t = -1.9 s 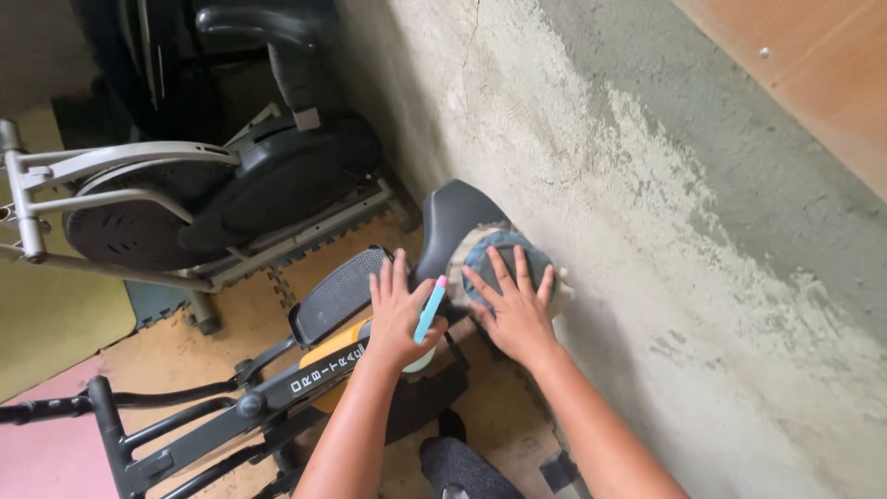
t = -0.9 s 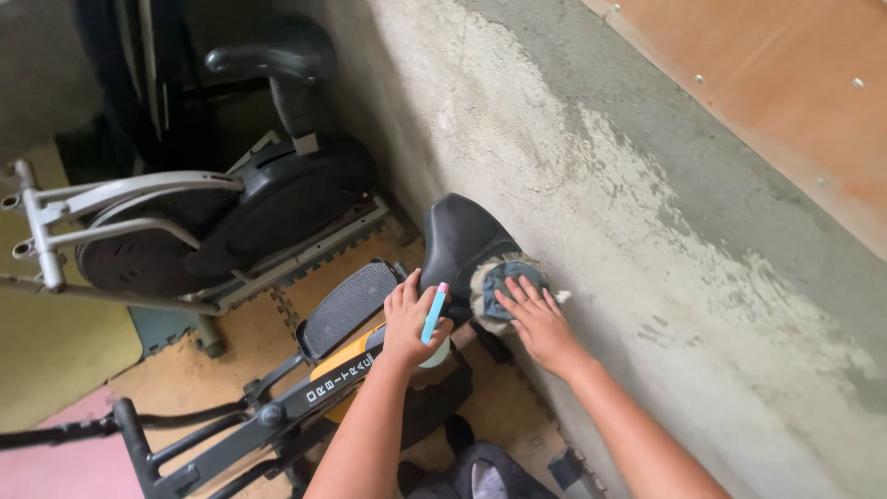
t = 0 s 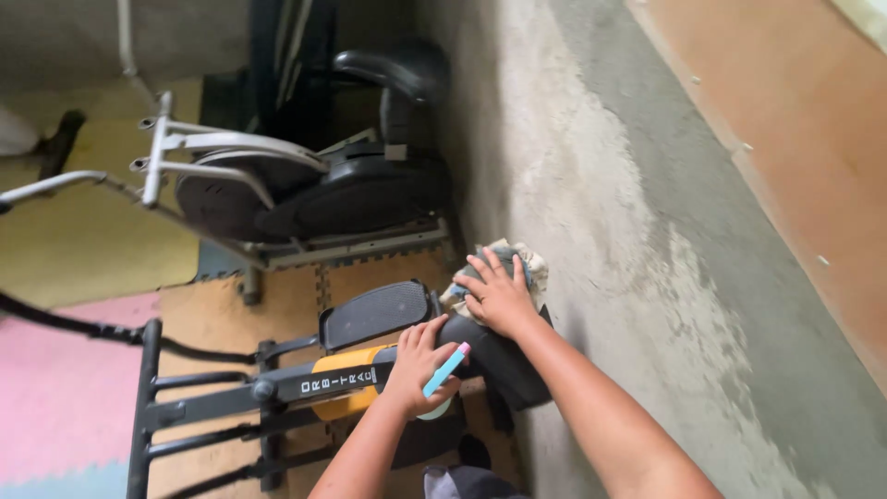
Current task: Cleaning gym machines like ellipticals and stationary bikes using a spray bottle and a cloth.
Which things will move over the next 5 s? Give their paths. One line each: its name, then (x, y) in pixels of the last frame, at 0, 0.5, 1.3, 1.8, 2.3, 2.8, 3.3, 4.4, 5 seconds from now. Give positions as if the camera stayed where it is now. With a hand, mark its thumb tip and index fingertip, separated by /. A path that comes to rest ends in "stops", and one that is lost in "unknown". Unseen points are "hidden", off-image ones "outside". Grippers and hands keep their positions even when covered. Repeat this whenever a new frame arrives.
spray bottle with blue and pink nozzle: (441, 384) (451, 405) (433, 422) (400, 459) (398, 483) (490, 407) (484, 372) (473, 378) (463, 409)
round blue and beige cloth: (499, 274) (504, 283) (568, 374) (458, 366) (444, 382) (569, 371) (554, 287) (583, 366) (572, 354)
left hand: (452, 382)/(459, 350) (463, 403)/(473, 386) (447, 412)/(458, 393) (413, 448)/(419, 419) (411, 472)/(416, 437) (497, 409)/(505, 372) (489, 378)/(502, 353) (481, 375)/(495, 356) (474, 401)/(483, 352)
right hand: (468, 296)/(459, 275) (461, 304)/(474, 300) (531, 399)/(531, 359) (435, 416)/(414, 376) (430, 392)/(428, 373) (566, 420)/(534, 375) (532, 320)/(533, 269) (569, 323)/(567, 344) (517, 408)/(540, 339)

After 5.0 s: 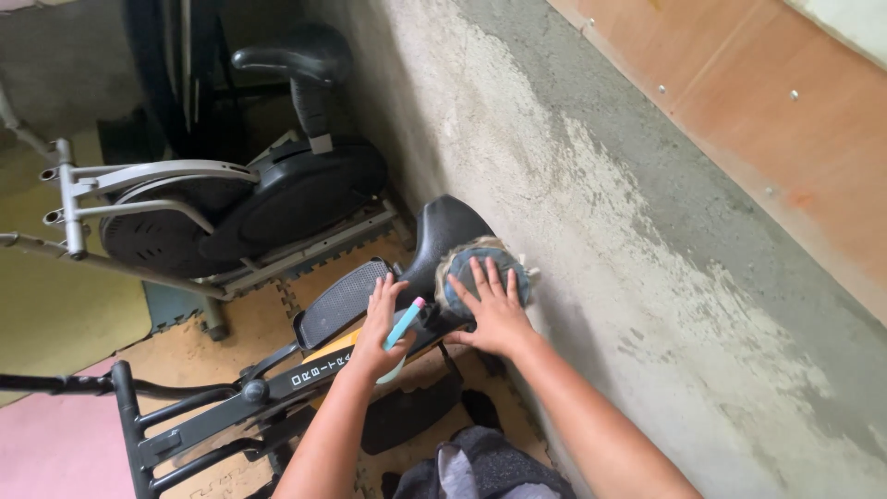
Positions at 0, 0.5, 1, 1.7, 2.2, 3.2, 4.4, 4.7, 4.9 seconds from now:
spray bottle with blue and pink nozzle: (398, 340) (412, 372) (406, 367) (384, 407) (364, 449) outside outside (311, 479) (301, 450)
round blue and beige cloth: (482, 274) (467, 290) (495, 323) (434, 321) (407, 344) (334, 469) (358, 433) (351, 419) (380, 387)
left hand: (407, 332)/(406, 287) (423, 363)/(389, 299) (409, 361)/(382, 300) (390, 397)/(355, 339) (372, 436)/(337, 386) outside/(331, 495) outside/(331, 459) (325, 492)/(327, 441) (315, 453)/(315, 413)
right hand: (447, 332)/(453, 268) (439, 347)/(417, 290) (496, 363)/(470, 341) (396, 370)/(394, 348) (374, 336)/(390, 333) (327, 432)/(319, 452) (365, 411)/(345, 428) (364, 412)/(349, 425) (386, 382)/(383, 379)

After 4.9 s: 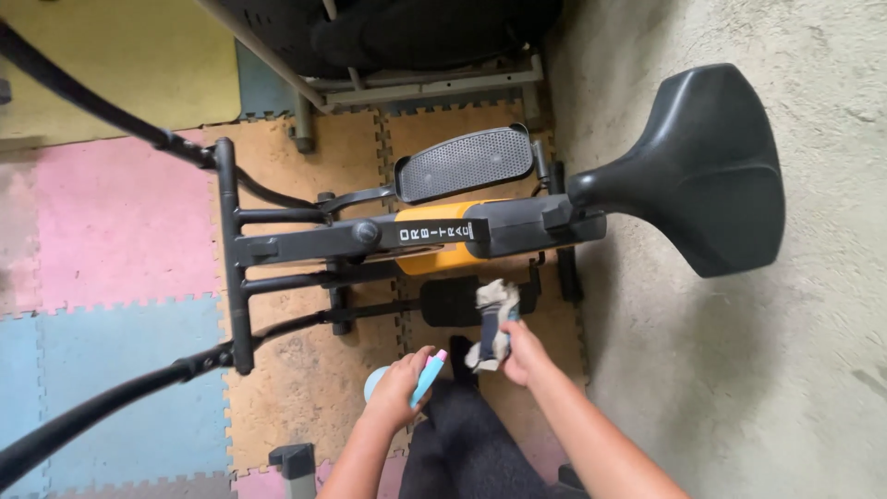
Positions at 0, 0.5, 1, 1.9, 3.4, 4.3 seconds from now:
spray bottle with blue and pink nozzle: (412, 381) (389, 310) (370, 283) (415, 250) (450, 215) (458, 223)
round blue and beige cloth: (493, 324) (518, 223) (521, 215) (526, 201) (505, 191) (523, 190)
left hand: (426, 388)/(430, 344) (398, 315)/(402, 280) (378, 290)/(384, 259) (420, 259)/(433, 232) (454, 219)/(460, 188) (463, 231)/(463, 196)
right hand: (502, 321)/(497, 316) (511, 247)/(519, 216) (395, 275)/(402, 248) (525, 223)/(533, 198) (506, 218)/(502, 191) (508, 194)/(520, 181)

